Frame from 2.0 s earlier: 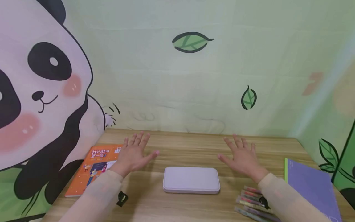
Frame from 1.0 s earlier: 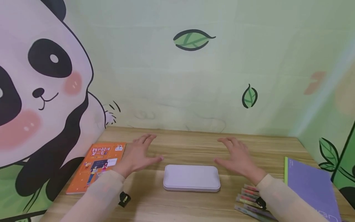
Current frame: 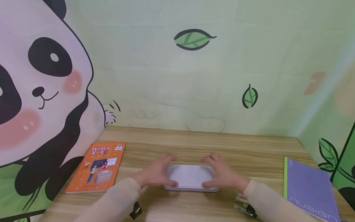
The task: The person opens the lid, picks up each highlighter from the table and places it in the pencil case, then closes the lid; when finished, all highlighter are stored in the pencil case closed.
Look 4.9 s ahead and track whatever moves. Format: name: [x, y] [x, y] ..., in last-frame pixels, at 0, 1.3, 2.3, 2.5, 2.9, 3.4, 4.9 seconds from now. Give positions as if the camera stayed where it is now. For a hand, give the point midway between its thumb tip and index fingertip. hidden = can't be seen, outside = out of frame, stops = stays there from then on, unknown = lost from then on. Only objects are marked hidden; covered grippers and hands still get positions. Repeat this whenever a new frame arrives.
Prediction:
right hand: [197, 169] [200, 170] [209, 148] [209, 148] [214, 149] [227, 163] [245, 181]

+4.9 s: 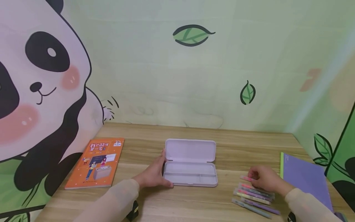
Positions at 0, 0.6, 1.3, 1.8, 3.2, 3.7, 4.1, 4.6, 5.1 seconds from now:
light pink highlighter: [254, 181] [244, 174] [222, 167] [202, 160] [186, 172] stops
right hand: [242, 176] [236, 170] [215, 162] [196, 158] [184, 164] [201, 164] [218, 164] [233, 171] [238, 177]

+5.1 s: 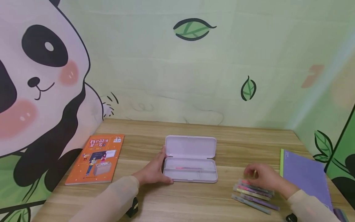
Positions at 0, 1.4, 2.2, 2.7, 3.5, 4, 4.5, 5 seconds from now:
coral orange highlighter: [255, 184] [243, 173] [212, 165] [196, 165] [187, 166] stops
right hand: [238, 173] [228, 167] [204, 160] [188, 161] [181, 160] [188, 159] [203, 161] [219, 167]

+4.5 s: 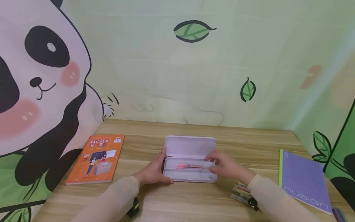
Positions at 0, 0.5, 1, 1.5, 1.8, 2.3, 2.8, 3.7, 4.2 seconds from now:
gray-blue highlighter: [253, 188] [253, 188] [253, 188] [253, 188] [253, 187] [248, 181] [234, 173] [203, 163] [191, 164]
right hand: [203, 161] [219, 167] [230, 175] [237, 177] [239, 178] [233, 173] [221, 166] [195, 159] [184, 159]

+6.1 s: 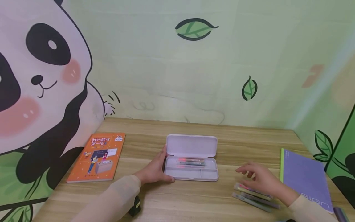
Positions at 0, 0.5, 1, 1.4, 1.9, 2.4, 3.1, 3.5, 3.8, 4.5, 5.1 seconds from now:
magenta highlighter: [252, 190] [252, 190] [251, 187] [249, 183] [233, 167] [214, 158] [192, 161] [190, 161] [190, 165] stops
right hand: [231, 171] [238, 179] [238, 180] [235, 176] [221, 163] [203, 154] [186, 156] [185, 156] [190, 155] [211, 160] [231, 173]

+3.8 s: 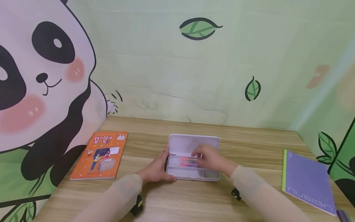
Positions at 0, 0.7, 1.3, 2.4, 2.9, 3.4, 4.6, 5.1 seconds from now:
yellow highlighter: [252, 193] [252, 193] [252, 193] [252, 190] [238, 176] [214, 167] [184, 172] [185, 172]
right hand: [192, 155] [214, 160] [233, 173] [238, 182] [227, 169] [206, 163] [178, 165] [192, 158]

